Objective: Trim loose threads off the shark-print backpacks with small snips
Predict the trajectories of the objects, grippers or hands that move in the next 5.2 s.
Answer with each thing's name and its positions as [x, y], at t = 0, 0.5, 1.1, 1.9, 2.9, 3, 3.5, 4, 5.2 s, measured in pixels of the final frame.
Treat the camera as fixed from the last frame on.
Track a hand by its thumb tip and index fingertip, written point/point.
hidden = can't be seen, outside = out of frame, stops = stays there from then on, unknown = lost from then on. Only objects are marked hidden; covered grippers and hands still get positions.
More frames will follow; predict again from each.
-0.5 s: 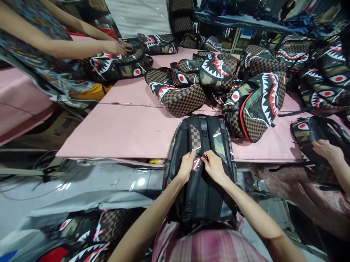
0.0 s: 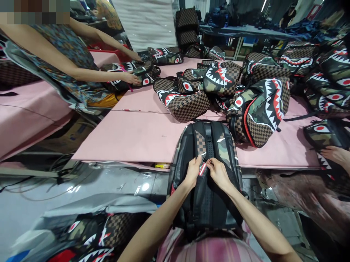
small thread snips: [209, 164] [211, 163] [210, 166] [209, 171] [205, 175] [204, 175] [201, 174] [270, 180] [244, 182]
left hand: [203, 156]/[205, 160] [205, 156]/[206, 159] [202, 155]/[206, 159] [202, 155]/[205, 160] [202, 155]/[203, 162] [202, 155]/[204, 161] [198, 157]/[203, 161] [198, 156]/[206, 160] [232, 176]/[230, 181]
right hand: [209, 164]/[206, 166] [207, 162]/[208, 165] [204, 195]/[201, 194] [209, 171]/[205, 167] [205, 179]/[202, 179] [201, 189]/[199, 191] [203, 176]/[199, 173] [268, 180]/[270, 181] [243, 183]/[240, 178]

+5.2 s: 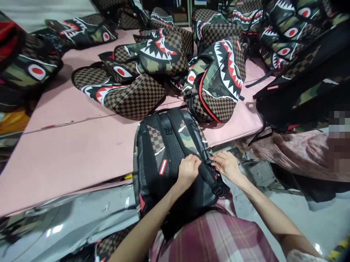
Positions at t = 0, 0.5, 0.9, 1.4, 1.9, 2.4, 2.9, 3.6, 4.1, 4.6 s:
shark-print backpack with black padded back: [176, 166] [176, 165] [177, 167] [176, 167] [176, 166] [174, 167] [172, 147] [160, 156] [155, 150] [154, 142]
small thread snips: [212, 162] [212, 163] [216, 158] [213, 154] [207, 148] [201, 142] [197, 105] [181, 106] [179, 104] [178, 102]
left hand: [199, 161]/[199, 166] [201, 158]/[202, 164] [201, 173]/[200, 178] [199, 166]/[198, 171] [200, 167]/[200, 172] [149, 117]/[154, 119] [165, 94]/[168, 97] [151, 92]/[160, 98] [158, 94]/[163, 95] [164, 91]/[154, 97]
right hand: [211, 163]/[209, 160] [210, 164]/[208, 160] [212, 163]/[212, 159] [210, 163]/[211, 158] [209, 166]/[207, 164] [198, 146]/[198, 142] [190, 107]/[195, 111] [170, 110]/[177, 114] unknown

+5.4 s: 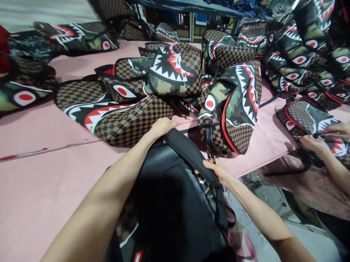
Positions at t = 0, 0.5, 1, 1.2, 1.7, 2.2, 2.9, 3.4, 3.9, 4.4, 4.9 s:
shark-print backpack with black padded back: [172, 207] [168, 225] [166, 246] [163, 231] [161, 223] [139, 244] outside outside [145, 256] [149, 241] [148, 241]
small thread snips: [211, 156] [214, 157] [218, 163] [219, 168] [140, 174] [101, 146] [105, 144] [103, 145] hidden hidden hidden
left hand: [179, 124]/[172, 132] [165, 130]/[162, 125] [58, 217]/[54, 195] [64, 171]/[74, 162] [75, 155]/[89, 153] [32, 213]/[70, 196] outside outside outside [95, 191]/[105, 186] [91, 190]/[88, 200]
right hand: [203, 162]/[199, 167] [205, 161]/[199, 164] [207, 169]/[202, 172] [210, 172]/[206, 175] [136, 173]/[122, 169] [84, 154]/[101, 156] [90, 151]/[104, 150] [86, 153]/[103, 150] [93, 178]/[103, 178] [98, 180]/[100, 165] [97, 187]/[111, 182]

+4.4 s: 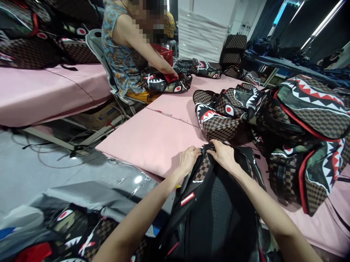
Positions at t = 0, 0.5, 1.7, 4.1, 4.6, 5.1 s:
shark-print backpack with black padded back: [216, 207] [217, 207] [229, 218] [223, 226] [223, 214] [233, 237]
small thread snips: hidden hidden [232, 167] outside outside outside
right hand: [209, 150]/[211, 143] [206, 153]/[209, 155] [233, 171]/[234, 165] [318, 260]/outside outside outside

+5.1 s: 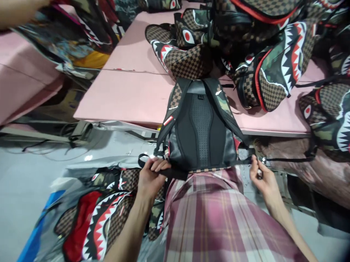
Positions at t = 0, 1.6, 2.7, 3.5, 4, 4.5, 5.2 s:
shark-print backpack with black padded back: [201, 128] [209, 129] [209, 132] [211, 134] [207, 131] [204, 130] [204, 129]
small thread snips: [259, 172] [215, 177] [254, 158] [256, 158] [196, 123] [187, 122] [187, 123]
left hand: [154, 158]/[153, 165] [187, 148]/[185, 158] [192, 144]/[190, 145] [190, 140]/[191, 135] [177, 123]/[180, 116] [179, 126]/[182, 119] [181, 122]/[184, 125]
right hand: [258, 165]/[257, 160] [211, 177]/[211, 168] [246, 155]/[243, 152] [249, 154]/[247, 152] [199, 126]/[200, 124] [187, 124]/[187, 126] [190, 124]/[191, 123]

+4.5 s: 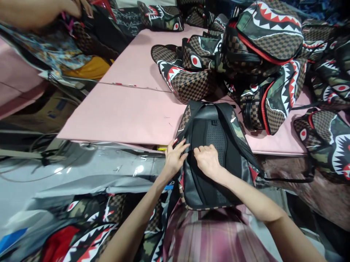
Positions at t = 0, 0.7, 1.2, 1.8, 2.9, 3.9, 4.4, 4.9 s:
shark-print backpack with black padded back: [213, 157] [214, 157] [214, 157] [216, 157] [221, 152] [218, 149] stops
small thread snips: [196, 151] [196, 152] [208, 142] [222, 131] [238, 142] hidden hidden hidden
left hand: [186, 153]/[189, 144] [190, 150]/[192, 152] [190, 149]/[191, 152] [205, 142]/[209, 140] [214, 119]/[212, 124] [212, 126]/[210, 130] [210, 126]/[210, 129] [221, 125]/[219, 125]
right hand: [197, 154]/[196, 154] [200, 153]/[200, 151] [198, 153]/[197, 155] [214, 131]/[212, 133] [231, 136]/[238, 140] [224, 119]/[223, 117] [216, 123]/[215, 124] [219, 122]/[218, 123]

